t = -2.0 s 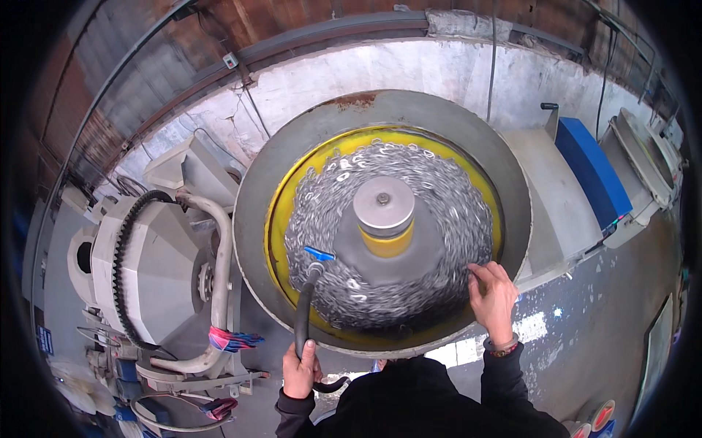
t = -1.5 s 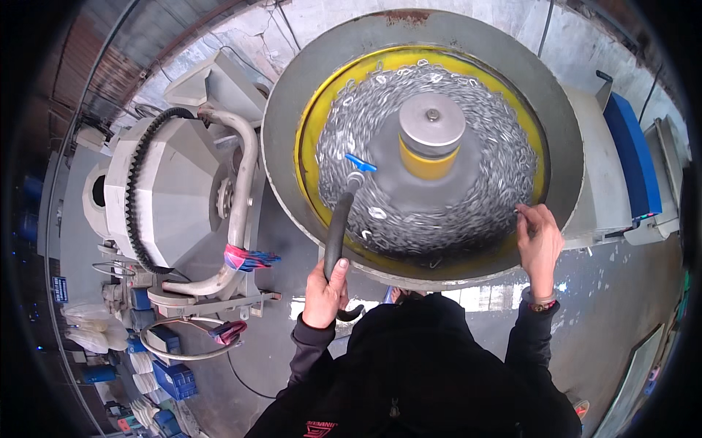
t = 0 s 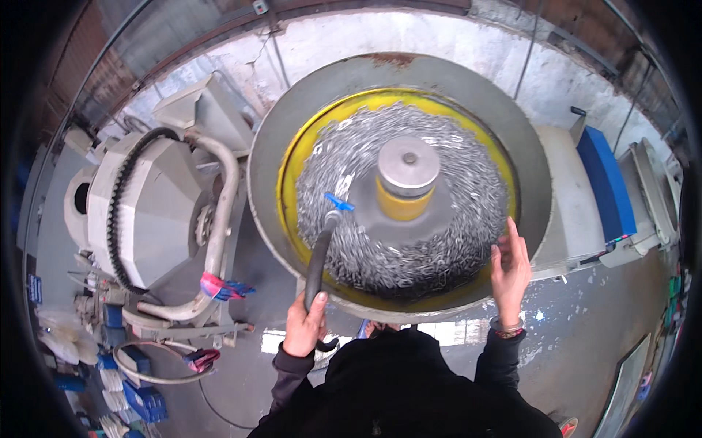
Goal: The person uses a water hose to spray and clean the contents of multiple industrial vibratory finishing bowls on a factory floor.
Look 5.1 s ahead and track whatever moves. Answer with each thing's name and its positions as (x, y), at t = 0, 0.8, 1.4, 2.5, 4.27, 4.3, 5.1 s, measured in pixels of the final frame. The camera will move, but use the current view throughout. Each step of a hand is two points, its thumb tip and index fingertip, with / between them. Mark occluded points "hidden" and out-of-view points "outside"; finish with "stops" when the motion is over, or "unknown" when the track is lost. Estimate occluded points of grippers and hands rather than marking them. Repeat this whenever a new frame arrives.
right hand: (498, 249)/(512, 218) (514, 256)/(532, 230) (520, 249)/(537, 225) (519, 249)/(524, 227) (517, 258)/(524, 236) (518, 258)/(525, 236) (522, 259)/(537, 238)

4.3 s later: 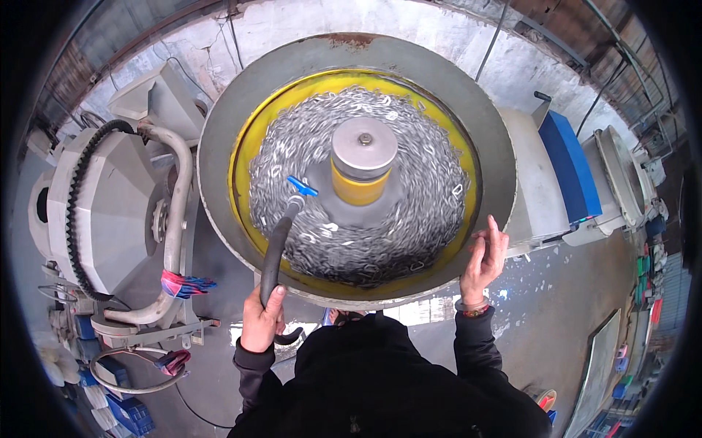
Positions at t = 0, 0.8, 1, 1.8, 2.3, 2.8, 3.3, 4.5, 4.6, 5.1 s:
black water hose with blue valve: (274, 255) (270, 256) (269, 254) (268, 253) (295, 275) (304, 290) (276, 329) (266, 270) (266, 269) (256, 269)
left hand: (280, 287)/(282, 296) (278, 288)/(280, 297) (277, 289)/(277, 298) (276, 284)/(278, 296) (309, 311)/(303, 315) (324, 326)/(309, 323) (292, 420)/(274, 406) (265, 303)/(256, 273) (264, 303)/(256, 273) unknown
right hand: (482, 239)/(489, 217) (487, 240)/(502, 219) (486, 240)/(498, 218) (480, 236)/(490, 212) (457, 232)/(456, 199) (345, 203)/(345, 185) (325, 226)/(301, 211) (463, 229)/(459, 220) (461, 232)/(458, 222) (462, 221)/(465, 201)

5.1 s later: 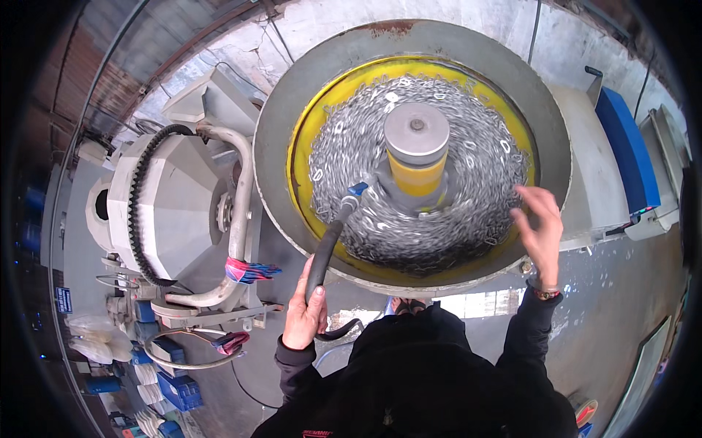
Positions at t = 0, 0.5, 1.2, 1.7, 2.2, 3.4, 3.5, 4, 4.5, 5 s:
black water hose with blue valve: (312, 255) (303, 255) (311, 259) (316, 259) (325, 259) (329, 260) (332, 258) (338, 253) (333, 252) (330, 255)
right hand: (518, 209)/(521, 188) (450, 329)/(445, 333) (435, 329)/(431, 326) (441, 331)/(437, 330) (453, 323)/(447, 326) (479, 300)/(460, 315) (509, 303)/(488, 308) (587, 205)/(590, 176) (561, 210)/(564, 179) (557, 208)/(559, 180)

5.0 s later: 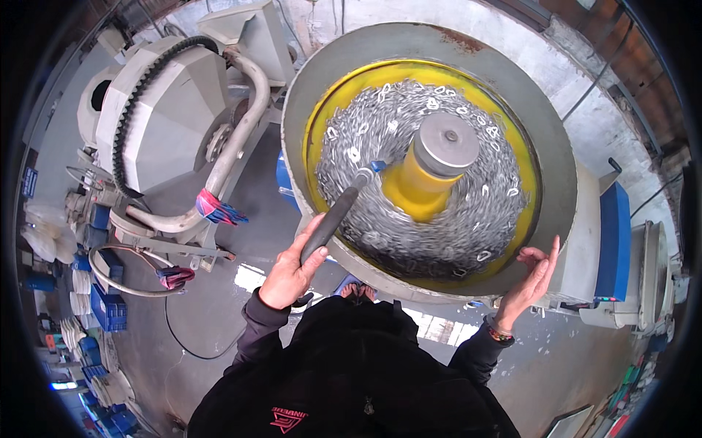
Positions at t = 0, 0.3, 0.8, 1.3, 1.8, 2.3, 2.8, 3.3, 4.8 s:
right hand: (548, 260)/(557, 238) (540, 252)/(554, 235) (537, 252)/(549, 233) (537, 251)/(551, 233) (530, 250)/(548, 232) (519, 246)/(540, 226) (545, 276)/(559, 258) (540, 269)/(555, 253) (552, 291)/(564, 269)

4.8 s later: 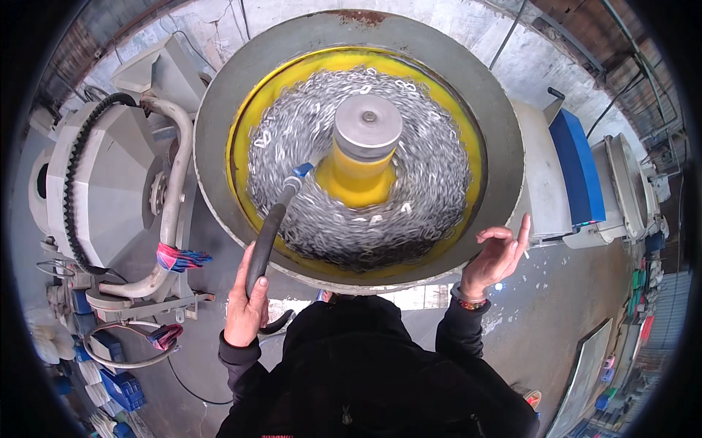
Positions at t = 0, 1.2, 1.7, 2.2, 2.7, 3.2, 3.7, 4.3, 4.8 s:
black water hose with blue valve: (264, 241) (365, 263) (294, 217) (170, 227) (220, 251) (359, 295) (357, 292) (362, 284) (245, 253)
left hand: (265, 279)/(251, 247) (348, 315)/(352, 261) (306, 278)/(278, 220) (196, 267)/(154, 221) (197, 295)/(195, 254) (335, 331)/(351, 282) (341, 331)/(349, 281) (345, 315)/(354, 274) (263, 289)/(246, 256)
right hand: (519, 243)/(527, 215) (513, 233)/(518, 206) (511, 228)/(516, 201) (512, 226)/(515, 199) (519, 242)/(522, 213) (521, 240)/(525, 212) (519, 236)/(520, 207) (521, 232)/(524, 206) (514, 226)/(519, 201)

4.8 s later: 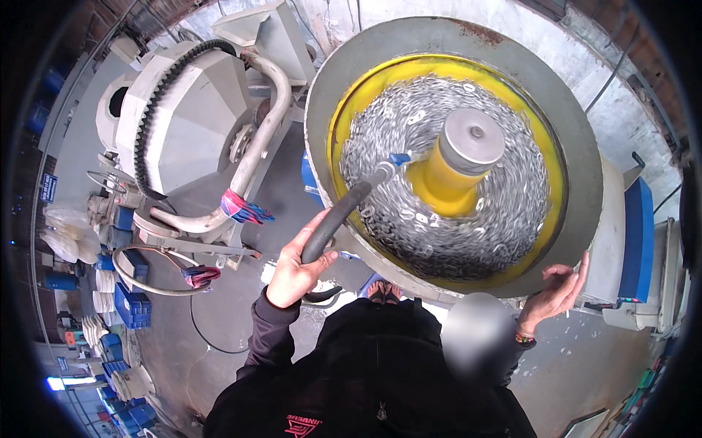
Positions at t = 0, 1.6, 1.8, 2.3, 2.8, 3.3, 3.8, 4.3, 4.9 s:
black water hose with blue valve: (331, 221) (373, 251) (429, 281) (438, 292) (443, 283) (381, 239) (413, 199) (427, 207) (509, 244)
left hand: (338, 261)/(330, 224) (354, 280)/(362, 245) (395, 316)/(415, 274) (401, 314)/(423, 281) (435, 326)/(434, 267) (390, 282)/(377, 234) (420, 265)/(408, 224) (415, 302)/(404, 261) (438, 307)/(439, 277)
right hand: (577, 275)/(587, 253) (573, 268)/(584, 249) (573, 273)/(585, 253) (573, 263)/(588, 245) (563, 230)/(574, 208) (443, 237)/(441, 204) (413, 231)/(433, 188) (410, 231)/(437, 182) (512, 238)/(533, 200)

